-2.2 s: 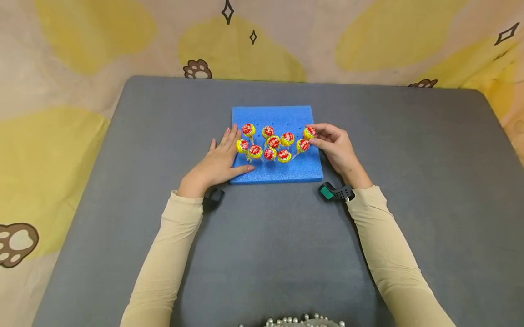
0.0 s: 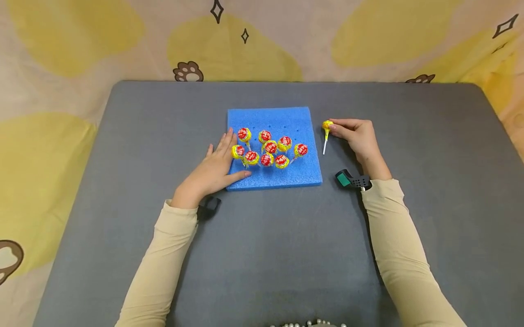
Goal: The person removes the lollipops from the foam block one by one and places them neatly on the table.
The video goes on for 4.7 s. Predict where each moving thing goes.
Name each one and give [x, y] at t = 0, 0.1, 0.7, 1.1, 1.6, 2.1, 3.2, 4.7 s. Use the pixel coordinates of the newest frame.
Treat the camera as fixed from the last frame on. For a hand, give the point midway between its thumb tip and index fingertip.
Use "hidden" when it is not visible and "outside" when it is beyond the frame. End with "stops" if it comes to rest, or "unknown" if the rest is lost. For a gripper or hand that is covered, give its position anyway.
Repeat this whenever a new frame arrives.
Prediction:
right hand: [326, 123] [326, 123] [326, 125] [327, 122] [308, 137] [303, 146] [298, 151] [299, 145]

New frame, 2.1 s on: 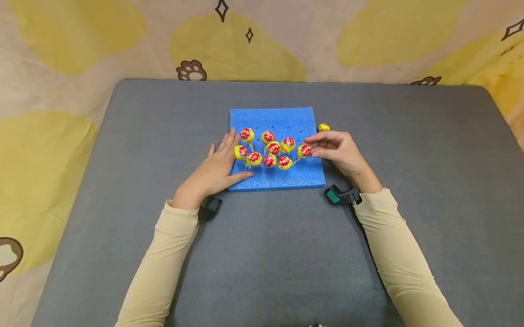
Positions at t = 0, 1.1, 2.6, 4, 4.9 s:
yellow and red lollipop: [305, 151] [304, 151] [305, 147] [321, 129] [346, 120]
right hand: [307, 147] [301, 152] [303, 146] [320, 129] [346, 119]

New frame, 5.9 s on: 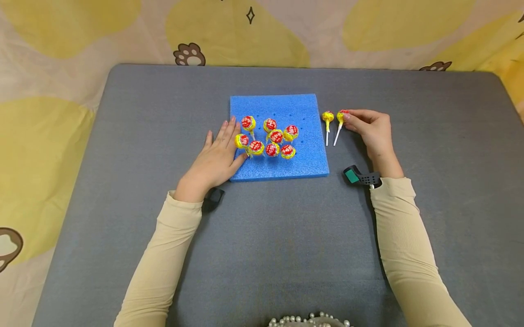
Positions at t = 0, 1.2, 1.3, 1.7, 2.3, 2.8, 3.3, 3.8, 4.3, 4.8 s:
right hand: [340, 113] [346, 113] [346, 113] [349, 110] [350, 109] [351, 109] [353, 108] [352, 109] [353, 105] [310, 120]

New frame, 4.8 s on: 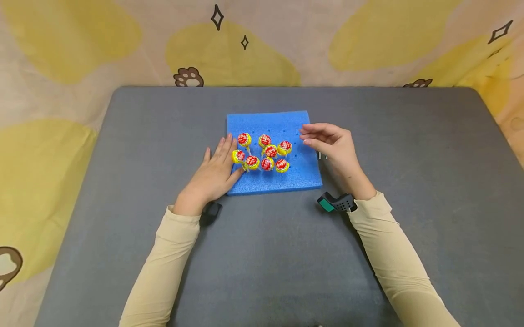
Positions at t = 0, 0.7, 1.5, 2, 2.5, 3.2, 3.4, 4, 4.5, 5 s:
yellow and red lollipop: [284, 148] [285, 147] [289, 144] [290, 143] [291, 141] stops
right hand: [301, 134] [286, 145] [286, 145] [288, 143] [289, 143] [290, 142] stops

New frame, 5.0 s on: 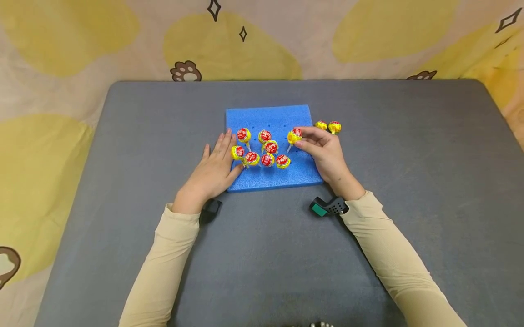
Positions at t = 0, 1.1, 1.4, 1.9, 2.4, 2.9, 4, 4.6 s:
yellow and red lollipop: [295, 136] [353, 116] [350, 125] [351, 126] [350, 128] stops
right hand: [294, 136] [351, 116] [350, 123] [349, 123] [347, 125] [347, 127] [346, 128] [350, 126]

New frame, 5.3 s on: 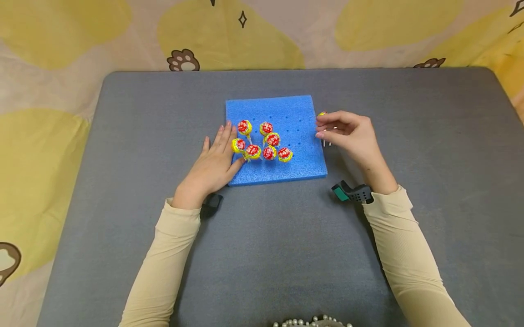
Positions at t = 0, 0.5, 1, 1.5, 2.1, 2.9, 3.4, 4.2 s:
yellow and red lollipop: [285, 154] [285, 154] [285, 155] [285, 155] [286, 154] [290, 146] [294, 141] [297, 134]
right hand: [316, 127] [285, 154] [281, 157] [282, 157] [283, 155] [287, 149] [292, 141] [295, 134]

